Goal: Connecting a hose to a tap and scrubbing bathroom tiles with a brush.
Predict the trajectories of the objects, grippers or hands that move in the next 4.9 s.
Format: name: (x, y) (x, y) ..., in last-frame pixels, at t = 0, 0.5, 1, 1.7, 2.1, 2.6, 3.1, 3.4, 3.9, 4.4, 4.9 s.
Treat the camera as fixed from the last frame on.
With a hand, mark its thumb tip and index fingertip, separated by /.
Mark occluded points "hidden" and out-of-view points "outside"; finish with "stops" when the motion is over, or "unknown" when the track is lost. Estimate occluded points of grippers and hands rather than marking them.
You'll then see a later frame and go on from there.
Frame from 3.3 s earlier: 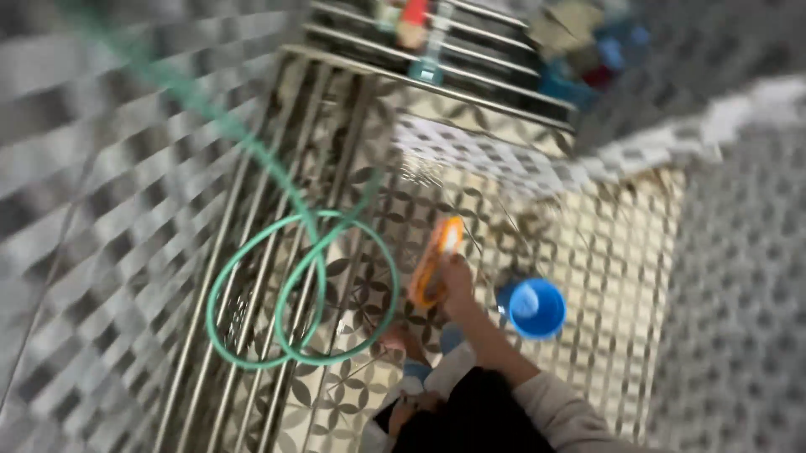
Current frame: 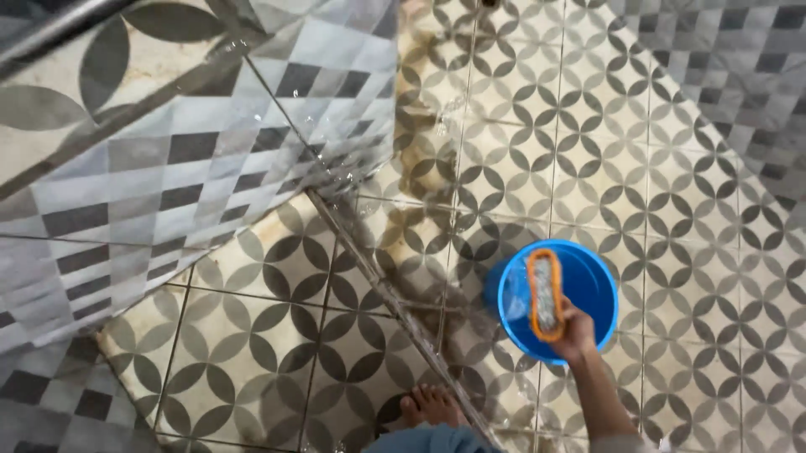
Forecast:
orange scrub brush: (545, 296) (84, 112) outside outside outside outside outside outside outside outside outside
right hand: (559, 303)/(543, 288) (150, 181)/(94, 98) outside outside (39, 80)/outside outside outside outside outside (27, 39)/outside outside

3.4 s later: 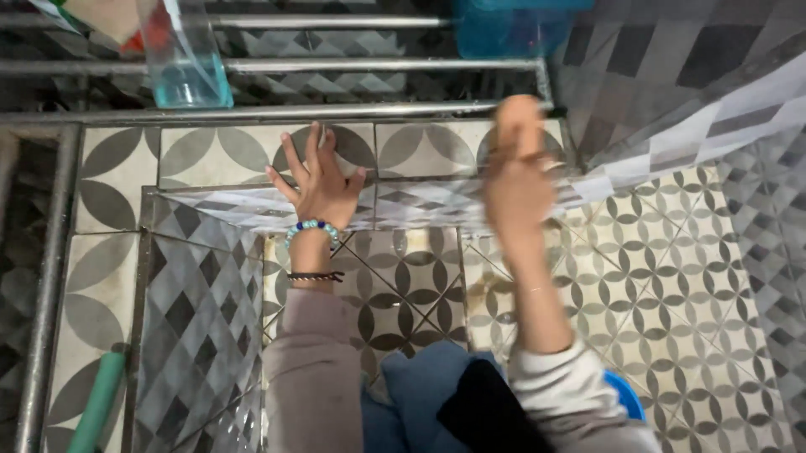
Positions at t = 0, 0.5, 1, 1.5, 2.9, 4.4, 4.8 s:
orange scrub brush: (519, 141) (521, 187) (538, 148) (482, 160) (568, 140) (556, 164) (260, 187)
left hand: (368, 176)/(331, 137) (370, 174)/(333, 136) (373, 177)/(337, 135) (372, 178)/(335, 139) (370, 189)/(342, 150) (329, 202)/(310, 157) (180, 244)/(135, 223)
right hand: (498, 159)/(518, 135) (516, 189)/(532, 154) (525, 178)/(540, 148) (475, 186)/(488, 158) (554, 167)/(574, 142) (512, 161)/(515, 135) (279, 203)/(273, 159)

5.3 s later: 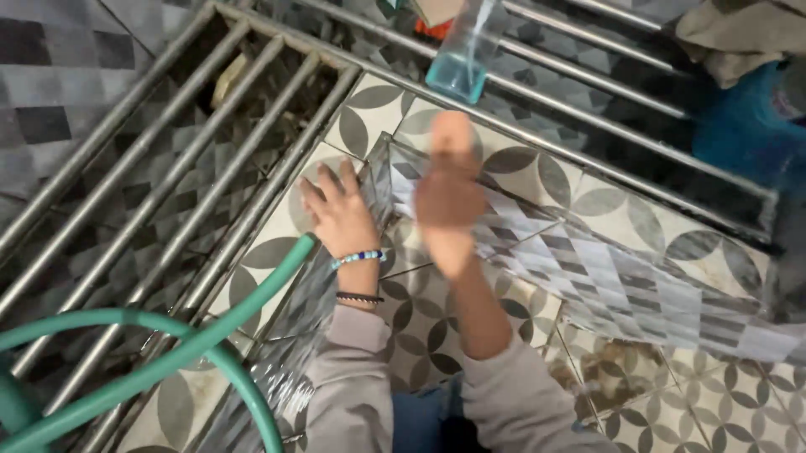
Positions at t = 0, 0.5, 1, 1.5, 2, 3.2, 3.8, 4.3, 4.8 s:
orange scrub brush: (451, 154) (426, 153) (547, 228) (470, 178) (460, 171) (534, 260) (565, 182) (726, 256) (776, 315)
left hand: (344, 194)/(342, 161) (352, 190)/(350, 160) (351, 183)/(351, 153) (351, 195)/(346, 155) (345, 198)/(343, 155) (360, 183)/(349, 149) (361, 191)/(353, 160) (361, 196)/(355, 170) (360, 198)/(361, 174)
right hand: (448, 169)/(457, 139) (447, 184)/(458, 144) (542, 238)/(534, 228) (455, 213)/(445, 192) (452, 205)/(451, 194) (528, 274)/(513, 256) (548, 192)/(570, 171) (693, 246)/(741, 243) (745, 310)/(787, 299)

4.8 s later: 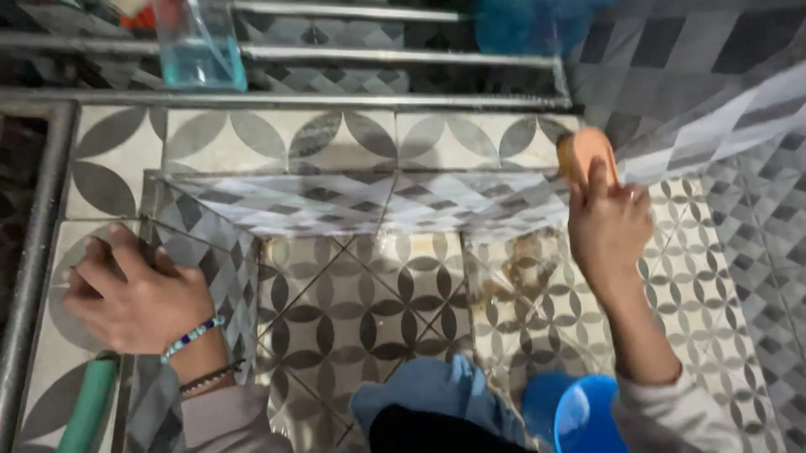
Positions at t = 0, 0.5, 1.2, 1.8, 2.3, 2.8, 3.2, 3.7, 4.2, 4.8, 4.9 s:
orange scrub brush: (592, 170) (585, 123) (546, 149) (552, 137) (574, 138) (548, 143) (561, 117) (374, 139) (469, 138) (115, 186) (128, 147)
left hand: (153, 270)/(127, 246) (158, 281)/(131, 254) (153, 271)/(120, 242) (145, 272)/(114, 252) (150, 284)/(116, 253) (140, 270)/(115, 248) (149, 275)/(119, 253) (154, 267)/(128, 251) (143, 260)/(104, 242) (139, 261)/(97, 237) (140, 268)/(99, 243)
right hand: (570, 177)/(593, 152) (567, 152)/(588, 140) (512, 164)/(510, 133) (518, 138)/(555, 117) (542, 153)/(569, 133) (531, 158)/(554, 124) (545, 151)/(568, 126) (385, 158)/(390, 138) (457, 147)/(484, 113) (110, 191)/(93, 139) (125, 201)/(93, 153)

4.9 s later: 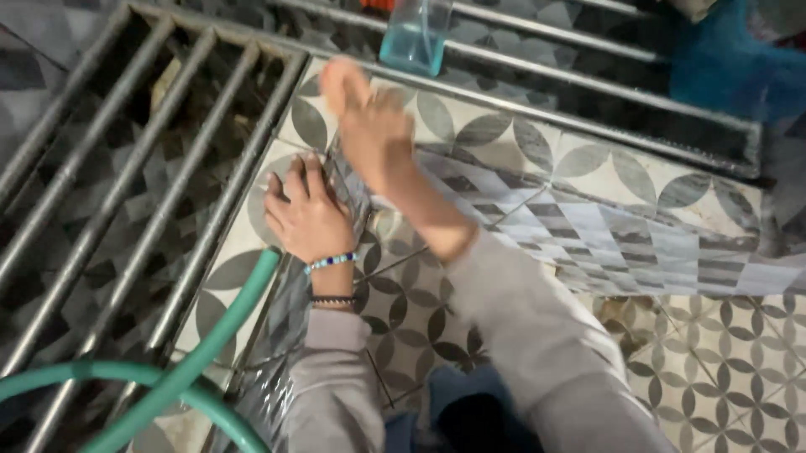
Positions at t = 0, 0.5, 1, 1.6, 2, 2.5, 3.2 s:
orange scrub brush: (354, 98) (703, 205) (618, 218) (497, 215) (420, 201) (496, 237) (551, 249)
left hand: (324, 194)/(308, 164) (329, 192)/(313, 162) (328, 200)/(320, 177) (328, 195)/(318, 173) (331, 188)/(315, 162) (331, 190)/(317, 164) (322, 208)/(311, 189)
right hand: (333, 139)/(331, 95) (653, 203)/(682, 175) (588, 243)/(601, 224) (477, 227)/(474, 218) (421, 239)/(408, 217) (496, 257)/(476, 242) (540, 272)/(539, 260)

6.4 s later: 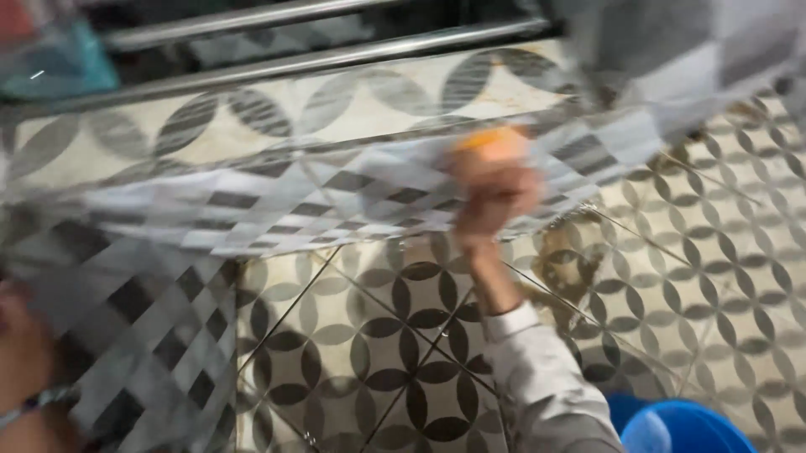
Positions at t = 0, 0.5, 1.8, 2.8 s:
orange scrub brush: (494, 161) (272, 245) (380, 241) (501, 221)
left hand: (42, 265)/(27, 268) outside outside unknown
right hand: (477, 245)/(439, 200) (265, 262)/(222, 268) (380, 263)/(365, 242) (504, 236)/(466, 239)

